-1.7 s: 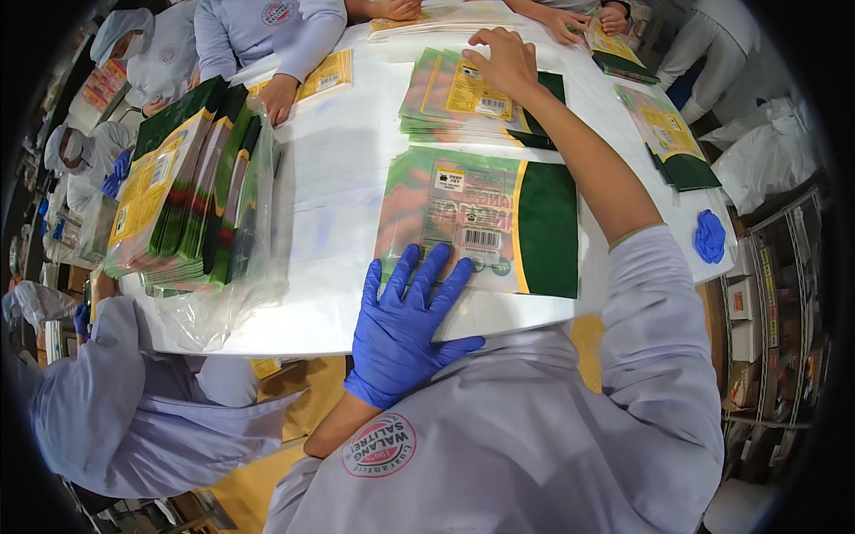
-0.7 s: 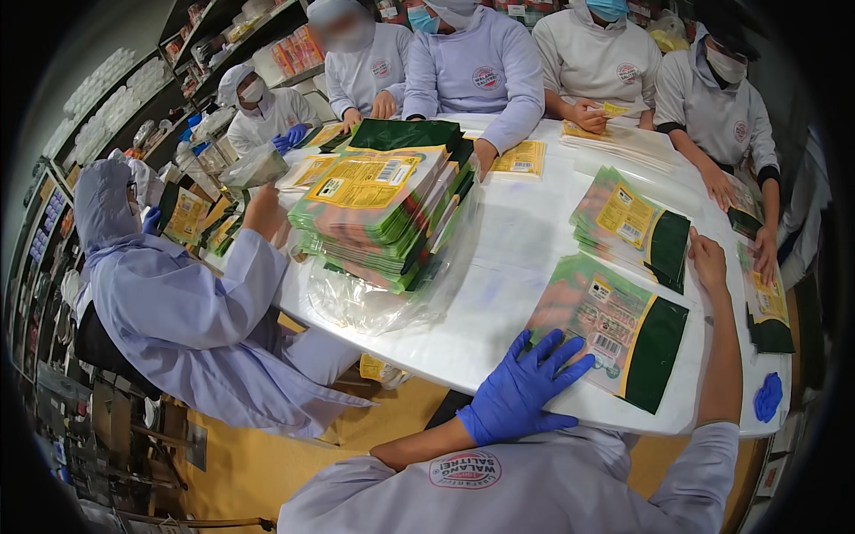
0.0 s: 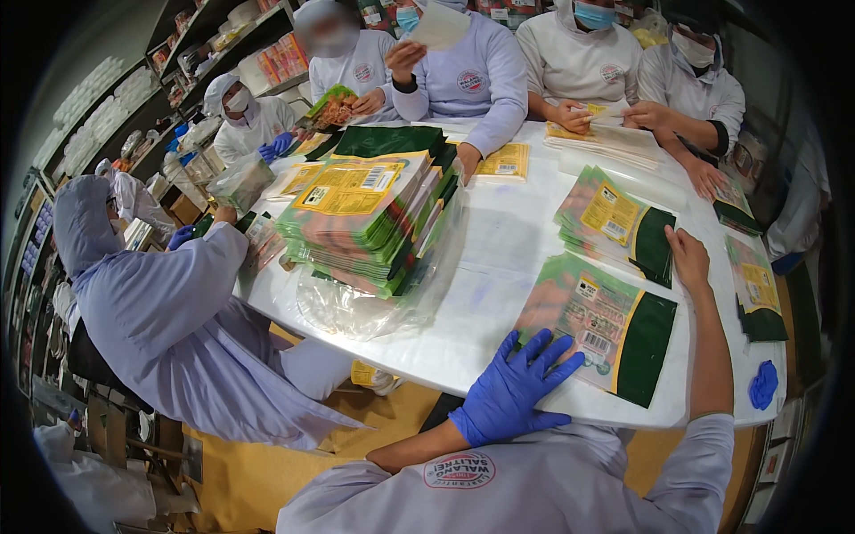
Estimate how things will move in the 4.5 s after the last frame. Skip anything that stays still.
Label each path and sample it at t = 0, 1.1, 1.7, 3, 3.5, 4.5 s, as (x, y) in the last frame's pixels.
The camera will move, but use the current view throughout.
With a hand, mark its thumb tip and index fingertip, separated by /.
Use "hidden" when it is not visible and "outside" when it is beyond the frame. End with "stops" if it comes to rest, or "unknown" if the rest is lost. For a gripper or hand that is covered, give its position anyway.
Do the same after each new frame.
yellow sticker label: hidden (527, 138) (559, 161) (591, 317) stops
right hand: (669, 227)/(678, 249) (503, 151)/(512, 187) (559, 170)/(562, 188) (612, 338)/(597, 306) (612, 337)/(603, 316) (593, 335)/(619, 331)

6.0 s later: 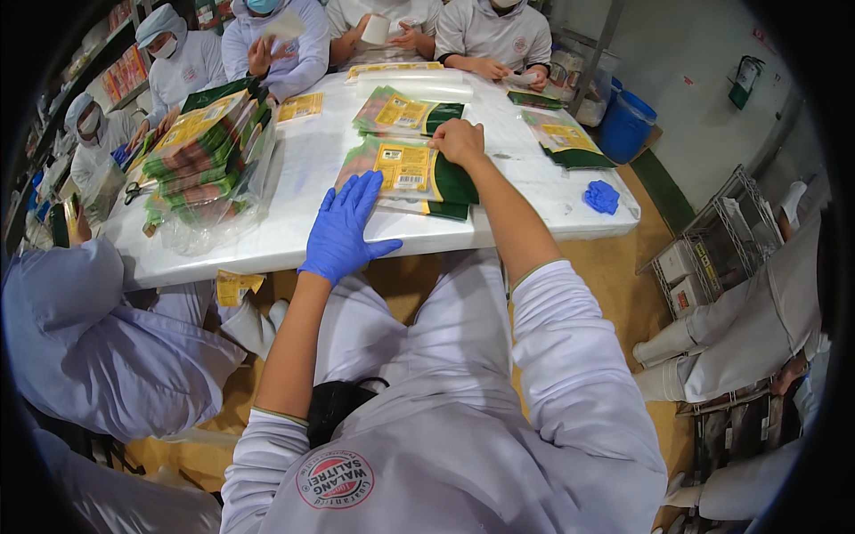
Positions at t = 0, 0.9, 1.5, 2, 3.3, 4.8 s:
yellow sticker label: (402, 168) (436, 102) (410, 112) (410, 112) hidden hidden
green and clear plastic pouch: (407, 171) (444, 109) (410, 120) (410, 120) hidden hidden
stack of green pouches with yellow labels: (407, 115) (407, 115) (407, 115) (407, 115) (415, 134) (404, 99)
left hand: (397, 243)/(380, 175) (397, 259)/(378, 186) (394, 284)/(369, 213) (400, 277)/(376, 203) (389, 128)/(360, 111) (378, 95)/(368, 82)
right hand: (429, 146)/(437, 145) (476, 81)/(477, 81) (447, 94)/(452, 97) (467, 96)/(477, 111) (436, 118)/(442, 125) (427, 104)/(436, 92)

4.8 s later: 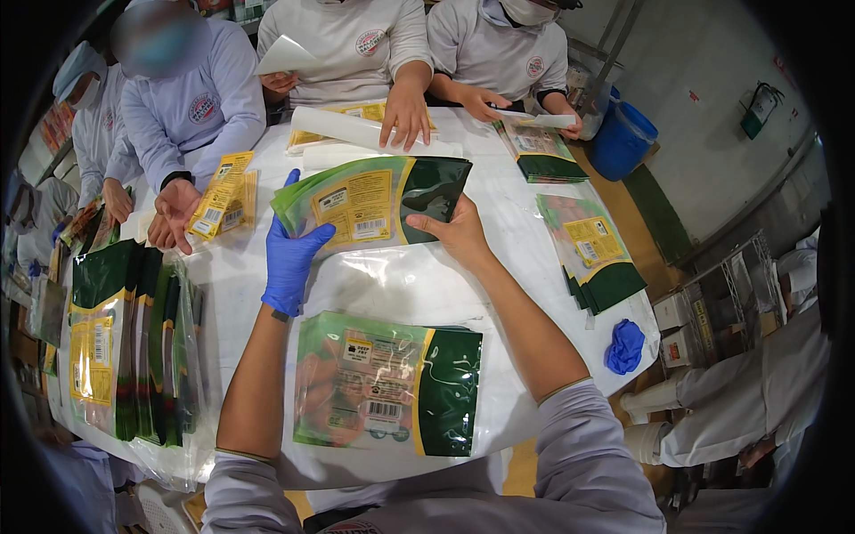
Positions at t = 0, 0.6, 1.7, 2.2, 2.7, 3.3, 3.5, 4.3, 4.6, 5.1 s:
stack of green pouches with yellow labels: (371, 203) (367, 206) (393, 206) (406, 222) (403, 219) (413, 215) (412, 216) (423, 230) (390, 222) (397, 223)
left hand: (330, 217)/(312, 188) (331, 221)/(316, 201) (357, 229)/(337, 183) (356, 228)/(362, 208) (373, 261)/(358, 189) (360, 248)/(321, 148) (352, 246)/(329, 153) (374, 270)/(355, 169) (361, 221)/(350, 184) (327, 194)/(344, 186)
right hand: (407, 216)/(420, 188) (403, 217)/(410, 203) (421, 207)/(426, 188) (434, 199)/(440, 189) (435, 198)/(443, 189) (444, 205)/(449, 182) (444, 207)/(448, 186) (450, 205)/(452, 186) (435, 219)/(435, 205) (442, 216)/(439, 202)

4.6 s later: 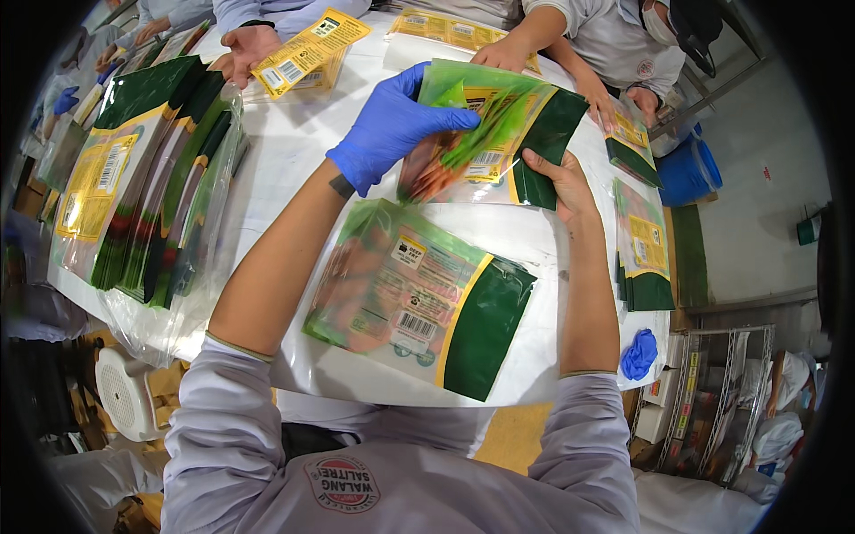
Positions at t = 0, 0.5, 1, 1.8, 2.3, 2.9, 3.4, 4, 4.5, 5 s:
stack of green pouches with yellow labels: (492, 133) (498, 138) (505, 138) (510, 139) (492, 141) hidden hidden hidden (497, 144) (497, 144)
small bunch of green pouches with yellow labels: hidden hidden hidden (450, 60) (339, 72) (452, 217) (455, 214) (453, 220) (445, 263) (489, 144)
left hand: (473, 117)/(466, 81) (446, 78)/(458, 81) (458, 89)/(464, 86) (373, 29)/(377, 31) outside (406, 89)/(406, 76) (409, 110)/(421, 99) (378, 94)/(390, 84) (384, 168)/(377, 182) (455, 101)/(419, 108)
right hand: (525, 153)/(526, 142) (531, 154)/(530, 140) (534, 155)/(535, 139) (542, 147)/(542, 137) (536, 150)/(570, 142) (574, 172)/(560, 159) (565, 170)/(557, 161) (568, 183)/(557, 170) (521, 257)/(511, 252) (544, 150)/(572, 160)

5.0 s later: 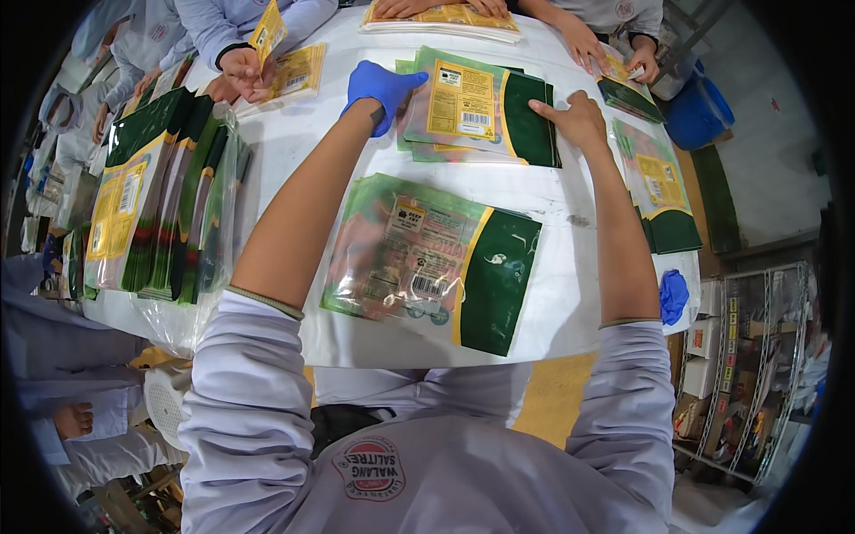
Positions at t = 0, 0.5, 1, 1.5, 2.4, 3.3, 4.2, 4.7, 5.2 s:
stack of green pouches with yellow labels: (468, 144) (467, 113) (485, 70) (487, 75) (489, 84) (506, 94) (519, 81) (503, 99) (487, 78)
left hand: (433, 72)/(403, 87) (447, 81)/(436, 75) (441, 72)/(425, 32) (450, 67)/(437, 50) (456, 131)/(422, 28) (425, 96)/(411, 38) (440, 58)/(443, 31) (418, 39)/(424, 38) (393, 22)/(401, 18)
right hand: (535, 103)/(567, 108) (500, 106)/(532, 99) (527, 80)/(537, 69) (525, 95)/(536, 79) (540, 96)/(548, 82) (547, 101)/(560, 83) (558, 88)/(566, 75) (554, 97)/(559, 82) (543, 87)/(542, 74)

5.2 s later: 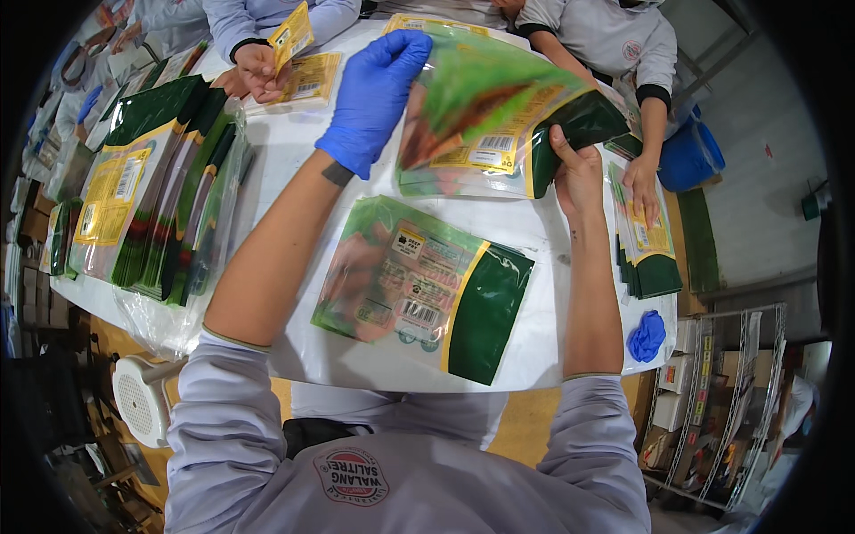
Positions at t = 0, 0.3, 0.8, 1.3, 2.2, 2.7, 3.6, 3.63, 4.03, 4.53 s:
stack of green pouches with yellow labels: (508, 117) (481, 123) (571, 202) stops
green pouch with yellow label: (461, 51) (428, 59) (336, 98) (476, 220) (484, 187) (493, 114) (469, 148) (472, 149) (485, 167) (437, 139)
left hand: (423, 46)/(429, 42) (387, 12)/(384, 11) outside (494, 14)/outside (552, 69)/(524, 75) unknown
right hand: (552, 128)/(552, 115) (528, 132)/(525, 123) (562, 123)/(580, 111) (566, 107)/(595, 64) (565, 141)/(618, 164) (563, 126)/(554, 98) (613, 117)/(563, 121) (594, 111)/(551, 114) (542, 126)/(528, 115) (607, 90)/(550, 97)

